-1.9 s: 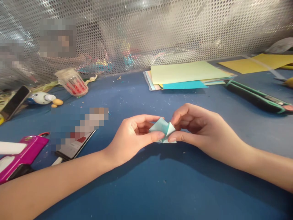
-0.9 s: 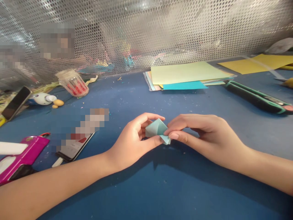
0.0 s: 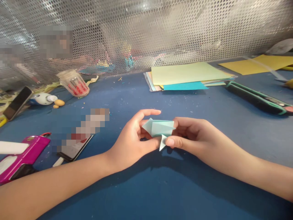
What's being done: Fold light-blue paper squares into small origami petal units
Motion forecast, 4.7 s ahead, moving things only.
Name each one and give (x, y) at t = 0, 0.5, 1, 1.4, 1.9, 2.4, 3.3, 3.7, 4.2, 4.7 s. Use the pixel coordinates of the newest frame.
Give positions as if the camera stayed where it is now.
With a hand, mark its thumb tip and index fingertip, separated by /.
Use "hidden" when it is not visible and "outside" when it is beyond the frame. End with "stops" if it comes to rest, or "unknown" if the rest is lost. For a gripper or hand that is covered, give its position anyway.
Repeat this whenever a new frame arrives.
light-blue folded origami paper: (160, 130) (159, 130) (162, 126) (162, 126) (161, 127) (164, 128) (166, 128) (169, 128) (167, 127) (164, 124)
left hand: (166, 142)/(160, 116) (165, 140)/(160, 117) (168, 141)/(160, 124) (172, 147)/(163, 124) (170, 142)/(163, 125) (167, 143)/(166, 130) (170, 143)/(166, 128) (170, 142)/(165, 130) (165, 133)/(160, 136) (162, 123)/(166, 132)
right hand: (160, 144)/(166, 142) (162, 147)/(171, 144) (164, 138)/(178, 141) (163, 135)/(179, 141) (162, 140)/(178, 144) (162, 139)/(172, 142) (162, 138)/(180, 143) (164, 139)/(184, 144) (164, 134)/(169, 125) (175, 131)/(162, 134)

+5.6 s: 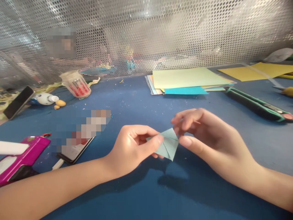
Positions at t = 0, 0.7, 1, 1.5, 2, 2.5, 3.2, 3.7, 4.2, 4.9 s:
light-blue folded origami paper: (168, 144) (169, 152) (169, 153) (171, 145) (167, 142) (166, 143) (166, 145) (165, 145) (166, 144) (168, 147)
left hand: (166, 137)/(166, 147) (166, 144)/(166, 157) (168, 142)/(168, 154) (174, 145)/(171, 145) (171, 136)/(173, 141) (171, 135)/(171, 142) (171, 140)/(172, 140) (166, 144)/(166, 143) (167, 135)/(162, 145) (174, 141)/(164, 147)
right hand: (173, 142)/(176, 136) (165, 143)/(177, 151) (168, 142)/(178, 153) (172, 131)/(184, 148) (167, 139)/(178, 149) (169, 135)/(177, 148) (167, 139)/(177, 150) (166, 141)/(179, 151) (166, 151)/(174, 150) (168, 158)/(177, 155)

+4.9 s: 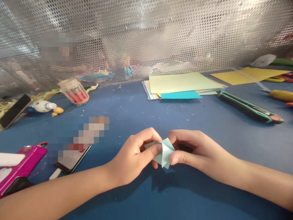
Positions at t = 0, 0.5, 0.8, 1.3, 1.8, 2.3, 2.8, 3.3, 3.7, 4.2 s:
light-blue folded origami paper: (164, 152) (164, 152) (166, 147) (163, 148) (163, 150) (165, 152) (163, 147) (159, 139) (158, 144) (159, 142)
left hand: (170, 146)/(161, 152) (171, 150)/(161, 153) (171, 148)/(167, 148) (168, 150)/(157, 156) (170, 147)/(161, 155) (171, 153)/(160, 160) (171, 150)/(161, 155) (166, 141)/(167, 143) (170, 148)/(168, 153) (165, 137)/(168, 150)
right hand: (164, 163)/(173, 160) (164, 147)/(176, 158) (164, 139)/(178, 151) (163, 141)/(183, 153) (164, 146)/(178, 164) (164, 147)/(178, 166) (167, 145)/(169, 142) (167, 145)/(164, 138) (172, 147)/(163, 145) (173, 146)/(171, 152)

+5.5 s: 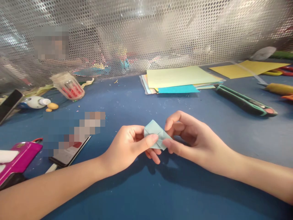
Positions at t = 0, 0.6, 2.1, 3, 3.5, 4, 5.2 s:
light-blue folded origami paper: (156, 135) (158, 140) (157, 146) (155, 145) (155, 146) (156, 150) (169, 151)
left hand: (163, 136)/(161, 146) (163, 145)/(158, 148) (166, 146)/(171, 127) (160, 142)/(167, 123) (158, 142)/(169, 120) (159, 146)/(167, 118) (168, 160)/(164, 132)
right hand: (162, 141)/(171, 134) (169, 140)/(166, 130) (168, 148)/(167, 146) (162, 149)/(167, 142) (163, 141)/(174, 150) (162, 147)/(173, 154) (171, 142)/(166, 135)

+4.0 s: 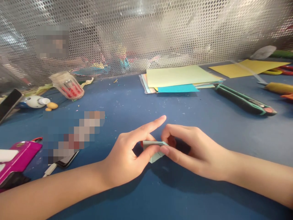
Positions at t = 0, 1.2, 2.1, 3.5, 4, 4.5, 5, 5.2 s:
light-blue folded origami paper: (155, 149) (168, 150) (161, 142) (157, 140) (159, 143) (157, 140) stops
left hand: (159, 144)/(166, 117) (167, 158)/(164, 131) (154, 143)/(159, 141) (163, 144)/(159, 148) (162, 148)/(155, 152) (165, 144)/(161, 148) (167, 145)/(160, 146) (164, 142)/(161, 148)
right hand: (161, 146)/(173, 153) (170, 140)/(165, 134) (157, 136)/(168, 138) (162, 134)/(166, 137) (166, 130)/(163, 129) (161, 137)/(162, 138) (161, 138)/(161, 140) (160, 140)/(160, 142)

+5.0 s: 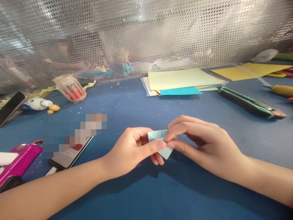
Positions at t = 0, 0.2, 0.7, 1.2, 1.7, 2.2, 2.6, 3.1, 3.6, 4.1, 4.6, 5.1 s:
light-blue folded origami paper: (162, 142) (163, 143) (164, 145) (165, 145) (166, 143) (165, 147) (167, 151) (168, 153) (162, 132) (163, 136) (165, 135) (167, 145)
left hand: (173, 150)/(165, 150) (169, 146)/(166, 153) (166, 149)/(165, 156) (167, 144)/(170, 154) (166, 145)/(162, 153) (162, 150)/(157, 158) (164, 151)/(161, 158) (163, 149)/(157, 165) (158, 127)/(146, 125) (165, 135)/(158, 141) (171, 150)/(163, 142) (175, 165)/(166, 147)
right hand: (166, 142)/(166, 144) (166, 145)/(165, 146) (163, 140)/(158, 131) (163, 143)/(162, 149) (163, 144)/(167, 148) (165, 150)/(168, 154) (165, 159)/(174, 159) (165, 159)/(180, 160) (167, 147)/(167, 146) (168, 158)/(160, 139) (167, 140)/(165, 145) (165, 145)/(168, 148)

